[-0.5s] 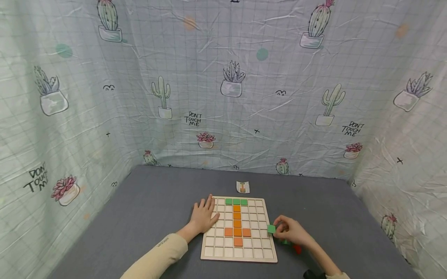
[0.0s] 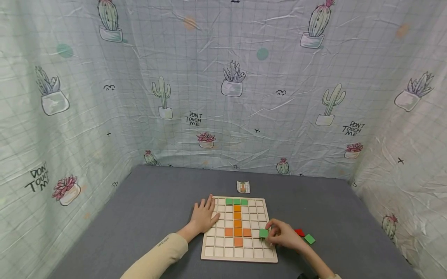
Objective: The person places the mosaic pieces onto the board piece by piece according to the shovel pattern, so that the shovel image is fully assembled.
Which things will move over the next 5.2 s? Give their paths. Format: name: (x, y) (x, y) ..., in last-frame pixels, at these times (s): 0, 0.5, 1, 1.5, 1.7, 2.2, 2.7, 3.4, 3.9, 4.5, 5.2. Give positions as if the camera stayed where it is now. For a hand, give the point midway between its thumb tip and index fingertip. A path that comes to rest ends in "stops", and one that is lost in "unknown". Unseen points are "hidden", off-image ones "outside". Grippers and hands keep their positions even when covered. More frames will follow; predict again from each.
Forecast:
green square tile: (263, 233) (254, 236) (243, 237) (234, 237) (233, 238) (229, 239) stops
right hand: (265, 237) (255, 239) (244, 240) (236, 240) (234, 240) (230, 241) (230, 242) (230, 243) (229, 241) (238, 235) (263, 230)

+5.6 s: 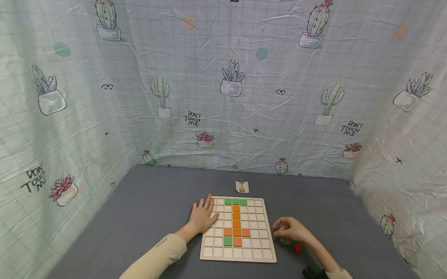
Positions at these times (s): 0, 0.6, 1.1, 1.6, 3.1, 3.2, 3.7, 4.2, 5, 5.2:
green square tile: (285, 241) (285, 241) (285, 241) (284, 238) (284, 236) (284, 236) (282, 231) (277, 232) (263, 242) (258, 243)
right hand: (272, 233) (280, 234) (281, 236) (282, 237) (287, 241) (287, 241) (283, 237) (277, 237) (264, 246) (259, 247)

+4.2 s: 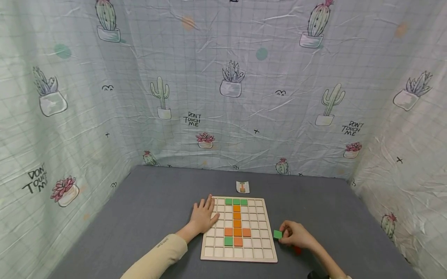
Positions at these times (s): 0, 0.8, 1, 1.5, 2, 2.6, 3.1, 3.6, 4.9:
green square tile: (278, 234) (264, 243) (259, 245) (246, 248) (239, 251) stops
right hand: (278, 239) (264, 247) (260, 249) (248, 254) (242, 256) (240, 257) (238, 258) (238, 257) (266, 251)

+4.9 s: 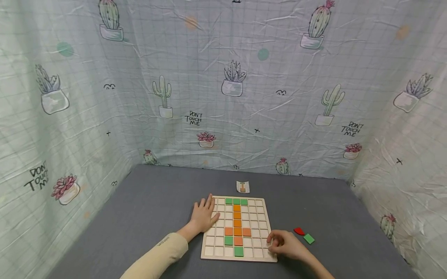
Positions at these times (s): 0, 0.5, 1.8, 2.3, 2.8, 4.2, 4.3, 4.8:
right hand: (267, 249) (283, 245) (305, 243) (307, 241) stops

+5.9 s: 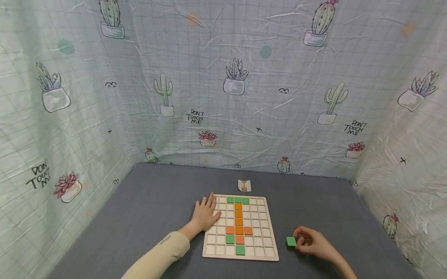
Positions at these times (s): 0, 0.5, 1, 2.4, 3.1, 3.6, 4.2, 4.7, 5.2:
green square tile: (291, 241) (280, 239) (270, 241) (248, 239) stops
right hand: (294, 245) (282, 242) (273, 245) (250, 243) (253, 243) (250, 242) (250, 242) (251, 241) (262, 238)

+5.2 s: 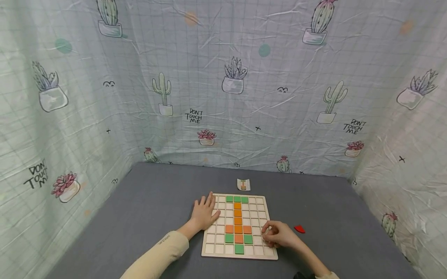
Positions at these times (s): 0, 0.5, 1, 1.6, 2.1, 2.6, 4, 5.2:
red wedge tile: (300, 229) (300, 229) (300, 229) (300, 229) (300, 229) (300, 228) (297, 226) (275, 231)
right hand: (261, 237) (278, 238) (291, 235) (298, 232) (297, 230) (297, 231) (294, 230) (271, 235)

